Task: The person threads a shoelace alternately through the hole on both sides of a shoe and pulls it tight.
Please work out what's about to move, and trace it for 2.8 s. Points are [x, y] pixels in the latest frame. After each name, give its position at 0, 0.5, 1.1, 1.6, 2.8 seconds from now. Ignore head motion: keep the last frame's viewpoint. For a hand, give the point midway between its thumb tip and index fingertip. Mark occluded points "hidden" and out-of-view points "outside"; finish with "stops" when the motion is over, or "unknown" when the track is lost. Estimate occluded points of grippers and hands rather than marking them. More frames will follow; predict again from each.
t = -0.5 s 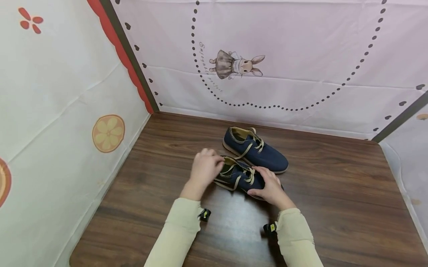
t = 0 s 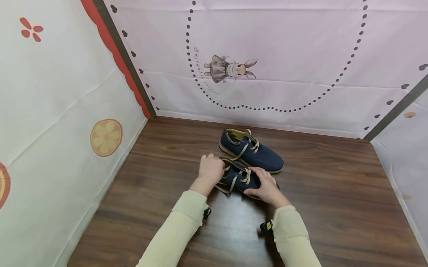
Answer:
left hand: [213, 166] [225, 173] [230, 163] [229, 162] unknown
right hand: [238, 178] [228, 168] [238, 166] [234, 172] [239, 176]

